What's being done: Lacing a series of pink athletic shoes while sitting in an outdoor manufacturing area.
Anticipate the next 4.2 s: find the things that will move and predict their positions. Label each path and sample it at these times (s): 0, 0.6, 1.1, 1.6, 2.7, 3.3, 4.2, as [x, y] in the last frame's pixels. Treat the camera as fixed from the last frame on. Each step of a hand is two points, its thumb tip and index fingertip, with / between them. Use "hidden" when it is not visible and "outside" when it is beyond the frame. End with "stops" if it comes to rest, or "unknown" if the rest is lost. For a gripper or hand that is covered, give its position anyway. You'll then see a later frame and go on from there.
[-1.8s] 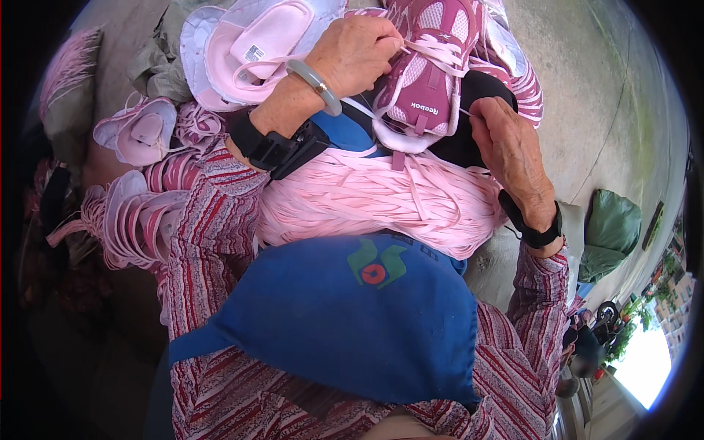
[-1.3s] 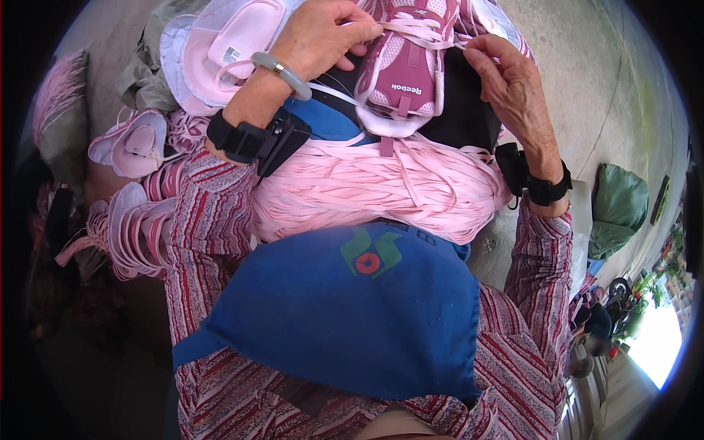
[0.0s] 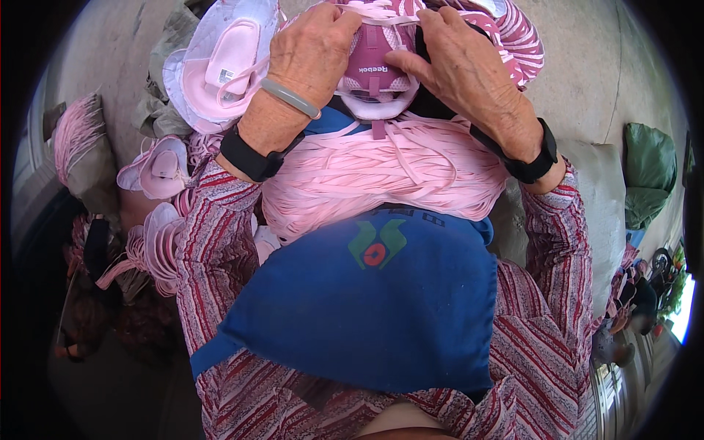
pink Reebok shoe upper: [376, 42] [400, 37] [399, 35] [404, 40] [373, 25] [373, 25] [377, 40]
single pink shoelace: [381, 15] [402, 10] [409, 15] [409, 17] [351, 146] [379, 52] [388, 55]
left hand: [348, 28]/[356, 17] [399, 26]/[394, 19] [407, 29]/[399, 15] [407, 28]/[403, 20] [380, 47]/[432, 78] [412, 201]/[401, 197] [382, 116]/[382, 132]
right hand: [411, 42]/[428, 31] [416, 46]/[427, 37] [428, 22]/[425, 25] [420, 41]/[424, 31] [337, 324]/[327, 319] [395, 78]/[381, 83] [413, 34]/[415, 23]

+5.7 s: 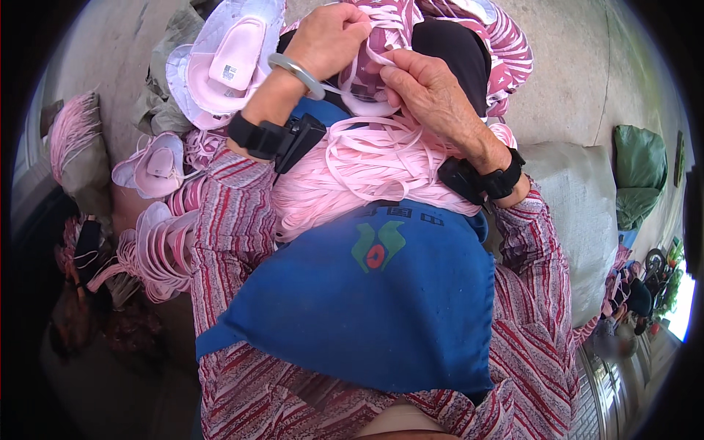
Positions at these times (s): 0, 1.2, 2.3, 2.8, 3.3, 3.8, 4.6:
pink Reebok shoe upper: [382, 40] [372, 40] [372, 40] [372, 40] [367, 38] [373, 37] [380, 42]
single pink shoelace: [376, 49] [377, 80] [377, 32] [377, 29] [379, 27] stops
left hand: [366, 17]/[360, 18] [417, 162]/[413, 190] [102, 151]/[104, 129] [336, 52]/[330, 53] [348, 33]/[346, 34] [348, 29]/[341, 31] [347, 30]/[340, 26]
right hand: [385, 70]/[373, 77] [389, 55]/[366, 66] [498, 30]/[493, 23] [452, 83]/[449, 78] [443, 81]/[437, 72] [433, 45]/[434, 41] [419, 32]/[424, 28]

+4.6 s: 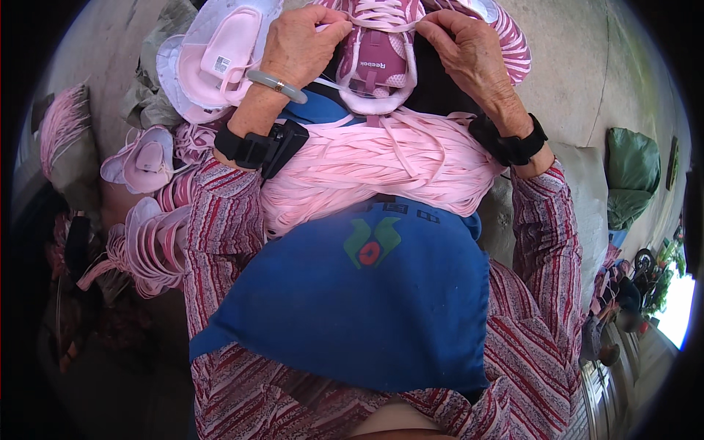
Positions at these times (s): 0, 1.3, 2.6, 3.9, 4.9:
single pink shoelace: [383, 20] [375, 9] [377, 88] [396, 68] [367, 29]
left hand: [346, 23]/[338, 19] [352, 25]/[355, 15] [378, 34]/[421, 59] [345, 75]/[358, 75] [340, 39]/[338, 40]
right hand: [421, 28]/[426, 24] [418, 39]/[405, 17] [371, 335]/[371, 323] [419, 80]/[402, 91] [398, 112]/[386, 130]

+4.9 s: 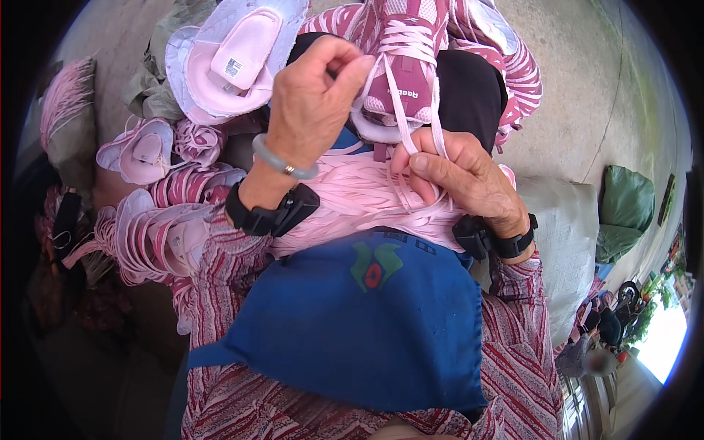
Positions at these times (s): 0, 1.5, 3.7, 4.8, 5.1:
single pink shoelace: [398, 57] [417, 97] [410, 48] [421, 56] [423, 57]
left hand: [367, 63]/[363, 62] [410, 149]/[406, 183] [40, 208]/[50, 199] [384, 64]/[389, 53] [384, 62]/[387, 54]
right hand: [418, 154]/[402, 170] [401, 155]/[390, 149] unknown

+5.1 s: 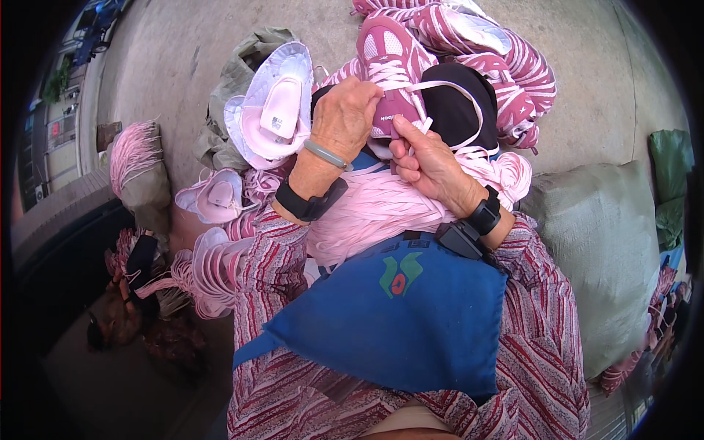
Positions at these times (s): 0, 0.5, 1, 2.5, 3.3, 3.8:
pink Reebok shoe upper: [394, 86] [395, 86] [399, 84] [391, 68] [395, 77] [388, 81]
single pink shoelace: [403, 84] [403, 84] [406, 82] [375, 93] [418, 86] [406, 91]
left hand: [375, 98]/[376, 91] [380, 102]/[383, 96] [382, 94]/[381, 88] [390, 104]/[404, 100] [376, 100]/[395, 96] [410, 112]/[442, 126]
right hand: [400, 117]/[402, 138] [401, 116]/[402, 136] [403, 116]/[403, 135] [401, 90]/[404, 81] [521, 121]/[516, 123] [488, 182]/[488, 172]

